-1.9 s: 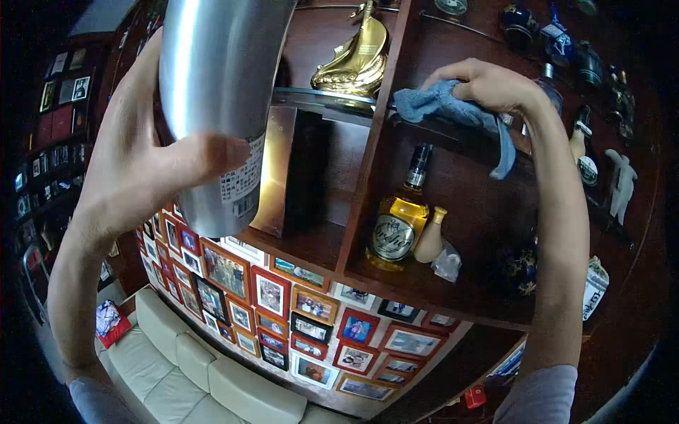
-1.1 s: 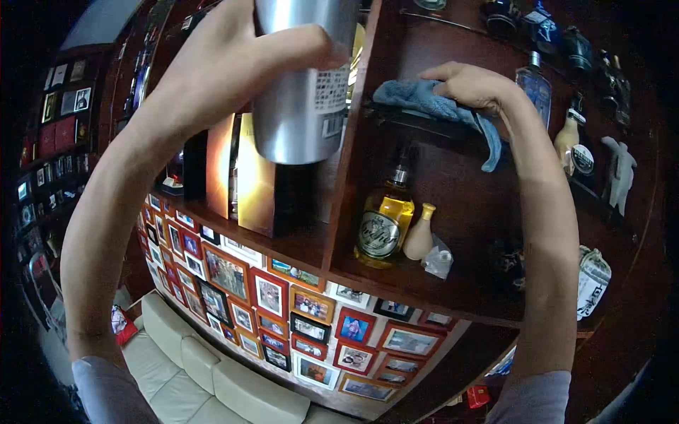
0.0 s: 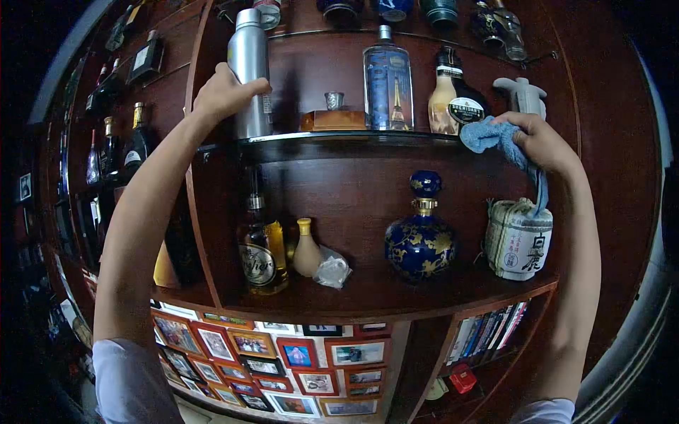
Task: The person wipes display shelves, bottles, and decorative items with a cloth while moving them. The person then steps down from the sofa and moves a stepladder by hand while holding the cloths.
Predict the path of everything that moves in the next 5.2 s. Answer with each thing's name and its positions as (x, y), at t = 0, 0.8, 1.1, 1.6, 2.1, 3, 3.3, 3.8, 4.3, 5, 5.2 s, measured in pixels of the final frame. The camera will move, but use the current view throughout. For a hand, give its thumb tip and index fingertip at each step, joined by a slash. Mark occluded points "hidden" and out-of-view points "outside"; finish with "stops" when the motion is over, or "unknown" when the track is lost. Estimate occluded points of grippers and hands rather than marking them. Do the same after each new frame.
silver metal bottle: (250, 76) (255, 84) (253, 83) (245, 87) (247, 79) (255, 89) (256, 89) (253, 83) (253, 114) hidden hidden
blue cloth: (499, 140) (490, 135) (357, 60) (239, 65) (284, 75) (567, 160) (543, 152) (490, 188) (563, 295) (454, 328) (387, 330)
left hand: (263, 88)/(227, 75) (271, 100)/(237, 89) (269, 104)/(231, 90) (264, 114)/(229, 90) (266, 113)/(229, 87) (272, 104)/(235, 79) (272, 99)/(233, 73) (261, 92)/(227, 73) (258, 91)/(233, 74) (212, 227)/(192, 181) (225, 364)/(221, 352)
right hand: (513, 138)/(491, 128) (506, 132)/(484, 122) (367, 41)/(343, 34) (248, 46)/(235, 41) (273, 58)/(265, 57) (568, 134)/(569, 134) (540, 123)/(540, 130) (509, 160)/(488, 150) (580, 277)/(571, 267) (467, 314)/(465, 298) (398, 330)/(399, 312)

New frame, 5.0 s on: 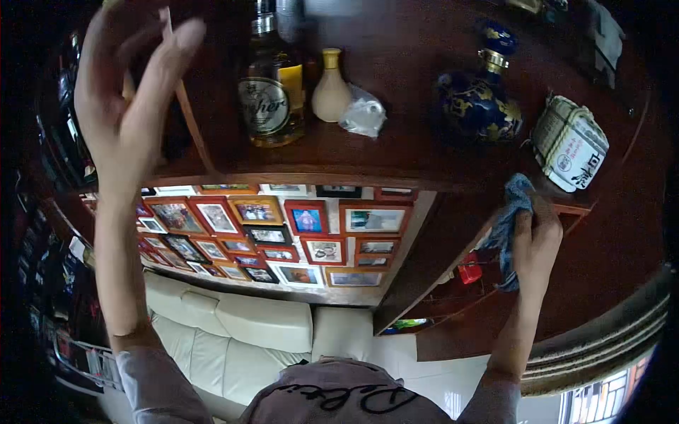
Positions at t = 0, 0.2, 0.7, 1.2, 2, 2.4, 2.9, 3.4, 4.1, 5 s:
blue cloth: (511, 220) (443, 205) (228, 200) (204, 296) (292, 365) (246, 361) (223, 372) (237, 389) (247, 401) (249, 400)
left hand: (183, 36)/outside (220, 265)/(211, 250) (215, 342)/(211, 336) (218, 360)/(214, 353) (238, 367)/(233, 352) (253, 370)/(254, 346) (216, 370)/(228, 369) (232, 384)/(234, 380) (240, 395)/(241, 390) (242, 399)/(240, 393)
right hand: (532, 210)/(530, 188) (460, 208)/(461, 183) (231, 189)/(239, 165) (206, 288)/(207, 276) (294, 362)/(299, 353) (242, 361)/(240, 352) (360, 145)/(365, 136) (370, 120)/(375, 123) (380, 83)/(388, 92) (362, 127)/(365, 105)

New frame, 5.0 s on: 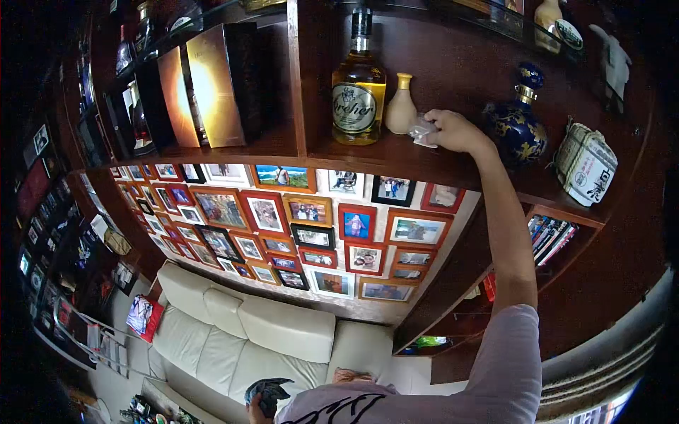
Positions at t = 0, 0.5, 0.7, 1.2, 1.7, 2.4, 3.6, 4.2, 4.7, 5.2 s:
blue cloth: (268, 394) (271, 397) (270, 395) (266, 397) (269, 405) outside hidden outside outside outside
small plastic-wrapped cup: (424, 131) (412, 129) (405, 127) (402, 127) hidden hidden hidden hidden hidden hidden
peach cloth: (351, 376) (351, 376) (351, 376) (351, 376) (351, 376) (351, 376) (351, 376) (351, 376) (349, 385) (399, 409)
left hand: (262, 392)/(260, 387) (265, 394)/(262, 388) (267, 393)/(263, 387) (260, 398)/(254, 393) (267, 408)/(263, 407) outside unknown
right hand: (426, 140)/(428, 123) (399, 128)/(413, 120) (393, 125)/(408, 116) (405, 120)/(425, 109) (408, 183)/(408, 161) (376, 202)/(389, 169) unknown

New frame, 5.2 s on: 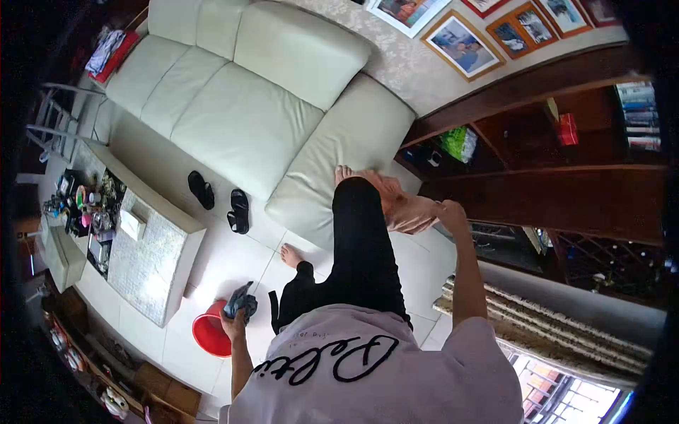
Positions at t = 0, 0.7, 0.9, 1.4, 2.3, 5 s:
blue cloth: (241, 303) (223, 282) (223, 288) (247, 346) (204, 319) hidden
peach cloth: (401, 207) (422, 250) (403, 247) (402, 243) (353, 210) (91, 84)
left hand: (242, 308)/(228, 301) (225, 281)/(205, 276) (224, 287)/(209, 279) (248, 346)/(239, 347) (208, 324)/(201, 326) (58, 108)/(66, 95)
right hand: (432, 207)/(441, 211) (452, 250)/(458, 252) (439, 253)/(444, 255) (409, 243)/(419, 247) (325, 226)/(332, 226) (73, 62)/(70, 71)

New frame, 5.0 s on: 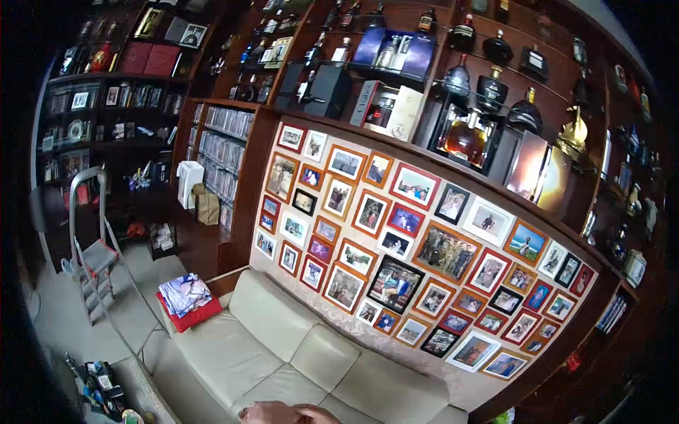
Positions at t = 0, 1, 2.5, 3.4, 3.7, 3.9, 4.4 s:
blue cloth: hidden outside (155, 395) (122, 341) (108, 329) (96, 316) (82, 293)
peach cloth: (271, 414) (264, 413) (146, 376) (114, 331) (102, 319) (91, 304) (78, 287)
left hand: outside/(256, 422) outside/(261, 416) (140, 387)/(134, 380) (113, 335)/(110, 341) (101, 326)/(99, 327) (92, 312)/(90, 313) (78, 289)/(76, 296)
right hand: (301, 412)/(289, 416) (275, 413)/(267, 419) (283, 369)/(274, 382) (192, 321)/(193, 322) (158, 331)/(158, 331) (144, 319)/(146, 321) (91, 234)/(91, 234)

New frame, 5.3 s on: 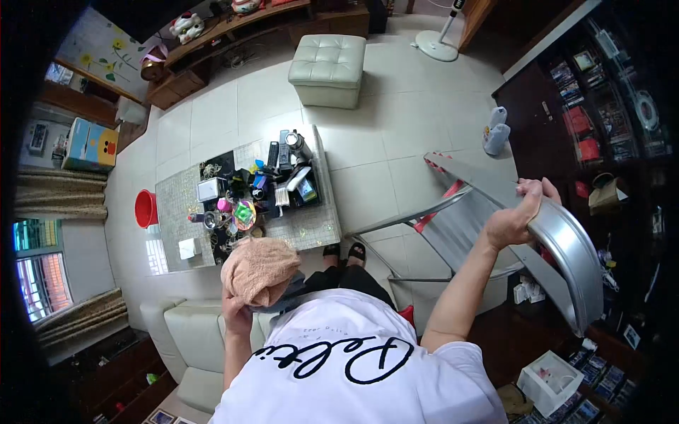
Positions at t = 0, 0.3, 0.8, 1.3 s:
blue cloth: (278, 300) (259, 297) (261, 311) (283, 290)
peach cloth: (260, 271) (246, 265) (244, 282) (260, 266)
metal stepladder with red trim: (467, 228) (466, 231) (463, 220) (511, 234)
left hand: (243, 295)/(240, 261) (232, 293)/(233, 262) (243, 308)/(239, 288) (252, 294)/(245, 268)
right hand: (536, 196)/(541, 178) (538, 182)/(541, 175) (548, 172)/(547, 170) (656, 229)/(657, 221)

